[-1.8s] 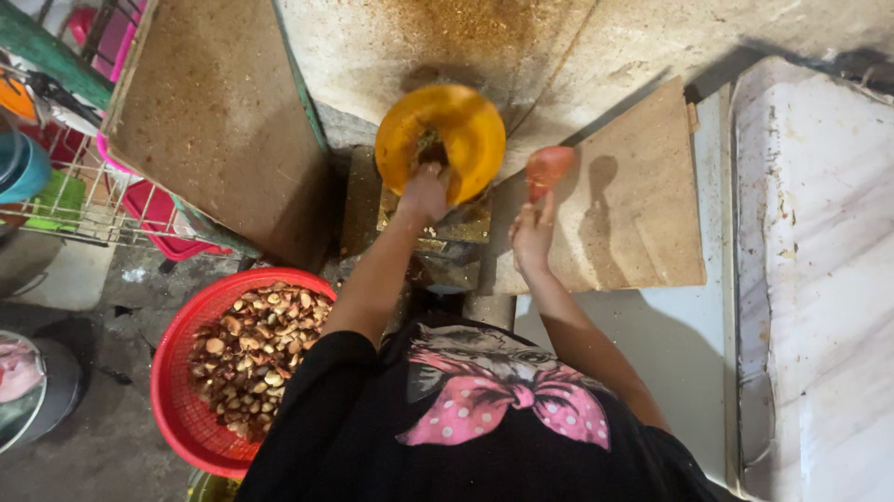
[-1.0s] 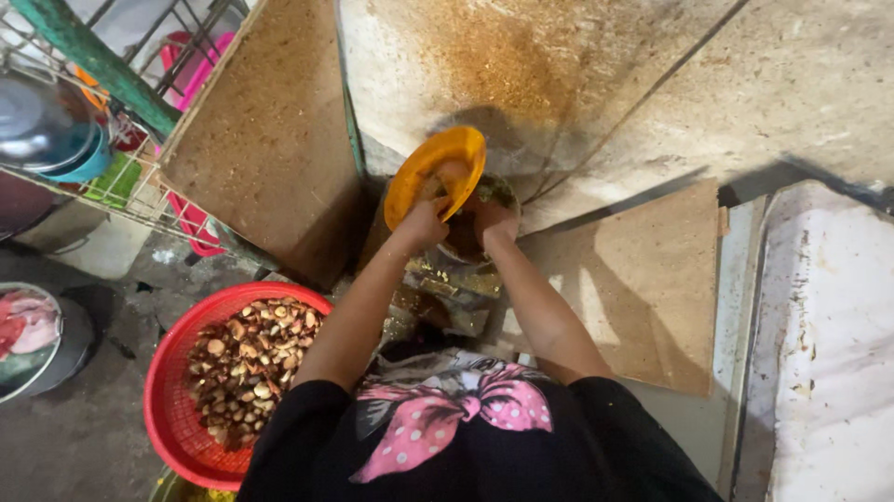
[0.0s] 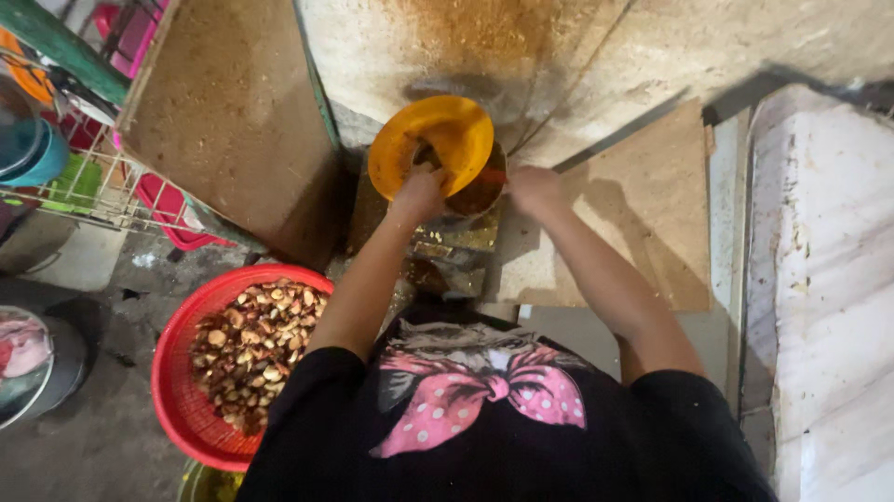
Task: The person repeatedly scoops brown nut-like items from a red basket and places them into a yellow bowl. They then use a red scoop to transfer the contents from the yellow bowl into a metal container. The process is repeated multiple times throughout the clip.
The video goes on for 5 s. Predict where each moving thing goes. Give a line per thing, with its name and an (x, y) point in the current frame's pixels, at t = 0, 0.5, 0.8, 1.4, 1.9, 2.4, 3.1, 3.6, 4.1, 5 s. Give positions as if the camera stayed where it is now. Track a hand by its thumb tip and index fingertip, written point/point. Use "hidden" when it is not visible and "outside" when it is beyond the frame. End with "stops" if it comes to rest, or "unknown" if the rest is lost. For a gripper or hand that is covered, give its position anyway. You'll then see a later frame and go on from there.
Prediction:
red plastic scoop: (492, 179) (459, 214) (455, 215) (462, 212) hidden hidden (471, 205) (466, 194) (478, 180) hidden
right hand: (515, 188)/(513, 188) (470, 208)/(472, 199) (445, 208)/(449, 178) (476, 211)/(480, 210) (493, 159)/(499, 153) (495, 177)/(497, 176) (487, 221)/(475, 216) (474, 204)/(473, 198) (495, 193)/(496, 193) (471, 191)/(462, 176)

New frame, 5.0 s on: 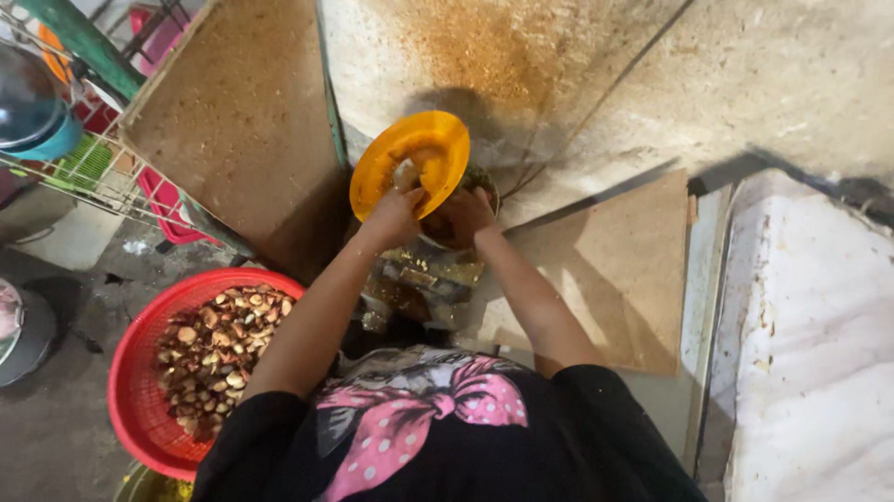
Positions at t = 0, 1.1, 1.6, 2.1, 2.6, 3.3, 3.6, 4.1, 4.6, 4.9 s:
yellow plastic bowl: (409, 167) (397, 179) (398, 180) (394, 180) (377, 172) (364, 184) (379, 174) (400, 171) (388, 176) (391, 175)
red plastic scoop: hidden hidden hidden hidden (455, 207) (467, 197) (459, 181) (464, 208) (474, 198) (486, 218)
metal spoon: (405, 176) (391, 187) (391, 189) (389, 187) (373, 181) (363, 193) (375, 184) (396, 180) (384, 184) (387, 182)
left hand: (415, 215)/(424, 194) (400, 225)/(412, 203) (405, 221)/(414, 205) (407, 225)/(408, 205) (400, 220)/(397, 196) (381, 226)/(385, 205) (396, 226)/(397, 201) (407, 219)/(415, 197) (404, 228)/(406, 199) (405, 223)/(407, 196)
right hand: (448, 226)/(441, 211) (466, 186)/(472, 182) (468, 218)/(474, 219) (464, 251)/(464, 245) (464, 229)/(464, 228) (450, 210)/(444, 205) (478, 190)/(471, 185) (464, 228)/(462, 225) (455, 193)/(458, 195) (474, 222)/(478, 221)

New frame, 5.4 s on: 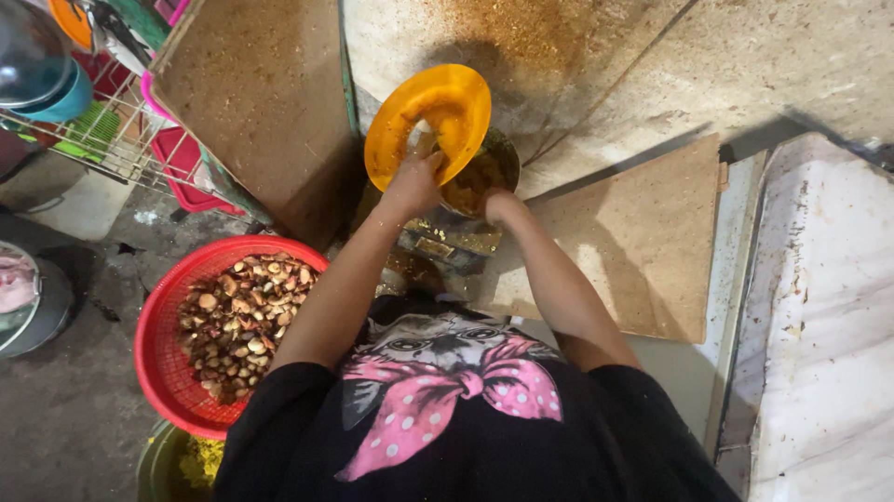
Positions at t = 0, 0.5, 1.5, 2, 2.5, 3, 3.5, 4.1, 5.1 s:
yellow plastic bowl: (427, 128) (433, 131) (408, 133) (409, 134) (401, 140) (403, 143) (402, 142) (415, 166) (425, 149)
red plastic scoop: (483, 191) (493, 181) (479, 181) (472, 181) (460, 199) (478, 154) (480, 167) hidden hidden
metal spoon: (422, 138) (426, 140) (405, 144) (406, 146) (398, 153) (401, 153) (397, 151) (399, 177) (416, 158)
left hand: (436, 181)/(444, 156) (434, 181)/(446, 155) (423, 184)/(426, 156) (423, 187)/(424, 153) (416, 190)/(416, 166) (419, 197)/(421, 165) (416, 192)/(422, 165) (433, 205)/(430, 191) (432, 208)/(433, 174)
right hand: (481, 210)/(475, 195) (501, 204)/(493, 168) (468, 164)/(465, 161) (492, 183)/(497, 184) (451, 209)/(457, 203) (480, 163)/(486, 158) (482, 164)/(491, 162) (488, 182)/(497, 182) (501, 207)/(502, 203)

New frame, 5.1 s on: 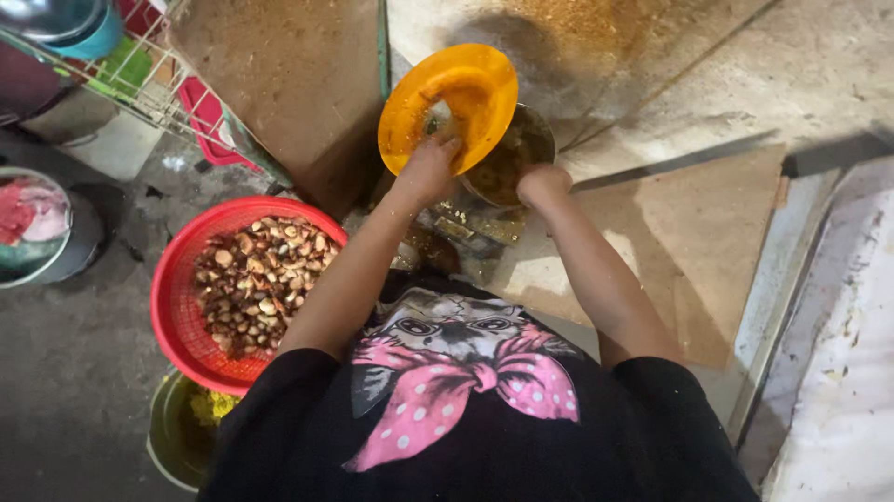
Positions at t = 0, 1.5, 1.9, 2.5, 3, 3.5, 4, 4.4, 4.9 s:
yellow plastic bowl: (448, 112) (410, 141) (425, 140) (449, 138) (451, 115) (444, 116) (439, 113) (450, 114) (456, 105)
red plastic scoop: hidden (518, 152) (524, 157) (533, 165) (543, 165) (551, 114) (542, 130) (535, 142) (527, 156)
metal spoon: (439, 120) (397, 155) (409, 153) (431, 146) (443, 123) (435, 125) (431, 123) (440, 122) (446, 115)
left hand: (450, 176)/(455, 139) (437, 189)/(431, 173) (440, 193)/(436, 175) (457, 191)/(460, 182) (456, 171)/(464, 152) (458, 177)/(459, 147) (456, 173)/(457, 146) (457, 172)/(466, 147) (468, 169)/(471, 136)
right hand: (522, 181)/(524, 178) (532, 146)/(536, 145) (481, 170)/(484, 164) (531, 169)/(546, 158) (563, 185)/(563, 182) (571, 128)/(571, 127) (552, 158)/(554, 154) (529, 184)/(525, 171) (536, 168)/(528, 160)

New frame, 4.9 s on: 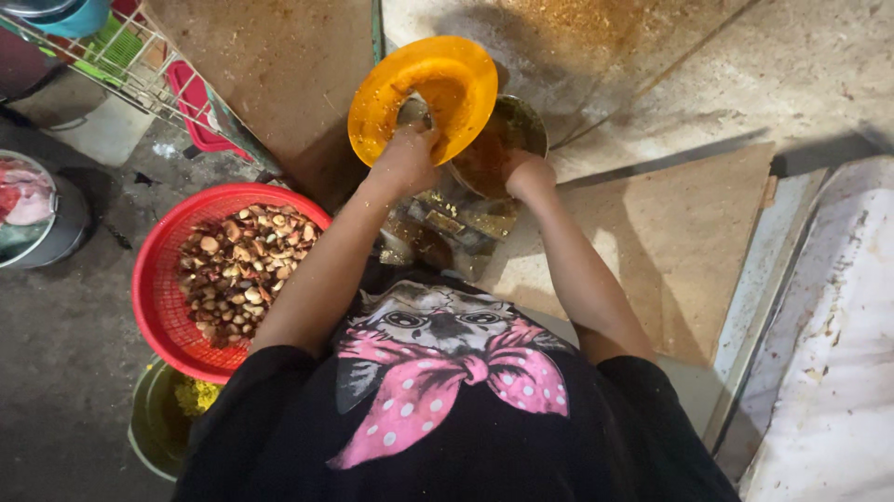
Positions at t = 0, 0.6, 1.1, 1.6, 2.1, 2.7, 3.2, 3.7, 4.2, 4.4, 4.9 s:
yellow plastic bowl: (423, 103) (400, 102) (421, 98) (415, 101) (422, 97) (437, 100) (449, 113) (411, 139) (400, 136) (407, 128) (424, 114)
red plastic scoop: (503, 158) (503, 150) (504, 142) (513, 122) (522, 102) (527, 127) (531, 150) (544, 171) (559, 143) (547, 124) (531, 137)
metal spoon: (413, 113) (393, 112) (413, 108) (408, 109) (415, 105) (428, 106) (441, 120) (405, 148) (394, 145) (403, 136) (420, 121)
left hand: (436, 169)/(439, 135) (417, 163)/(419, 138) (431, 165)/(436, 128) (429, 162)/(430, 127) (437, 160)/(439, 125) (443, 163)/(449, 134) (453, 173)/(461, 142) (429, 191)/(425, 169) (429, 183)/(421, 164) (429, 178)/(427, 160) (446, 173)/(444, 141)
right hand: (511, 170)/(504, 162) (505, 128)/(506, 134) (524, 144)/(525, 149) (496, 167)/(496, 167) (542, 122)/(544, 122) (522, 154)/(530, 154) (539, 178)/(538, 155) (540, 190)/(542, 177) (556, 172)/(559, 160) (560, 148)/(558, 140) (525, 136)/(523, 140)

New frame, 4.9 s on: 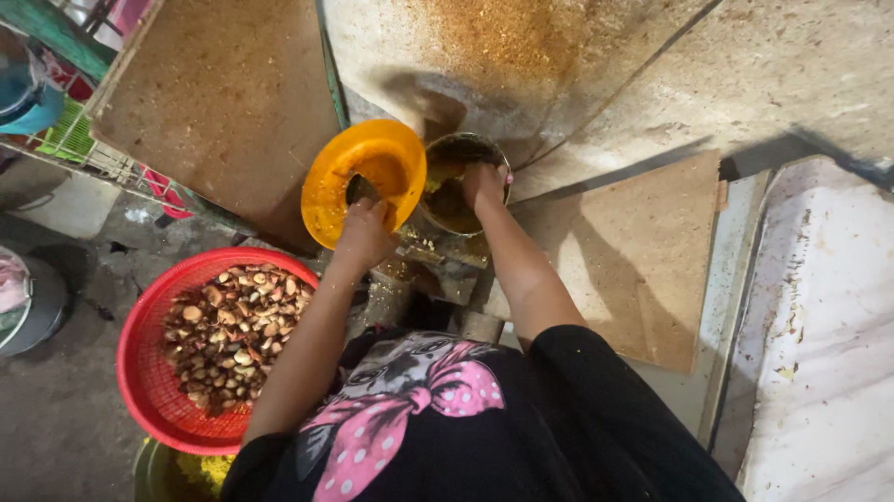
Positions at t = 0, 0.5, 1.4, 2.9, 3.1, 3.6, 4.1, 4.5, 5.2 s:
red plastic scoop: (482, 181) (446, 201) (440, 211) (455, 219) (468, 206) (497, 175) (469, 170) (464, 169) (455, 188)
left hand: (393, 237)/(387, 206) (395, 242)/(389, 207) (391, 240)/(378, 204) (393, 245)/(388, 214) (395, 243)/(390, 213) (391, 227)/(384, 194) (380, 226)/(372, 194) (386, 236)/(376, 201) (393, 238)/(389, 203)
right hand: (475, 182)/(475, 185) (444, 216)/(451, 208) (438, 219)/(432, 210) (464, 228)/(460, 224) (480, 219)/(480, 217) (492, 165)/(497, 173) (487, 172)/(489, 175) (462, 170)/(462, 175) (472, 184)/(479, 187)

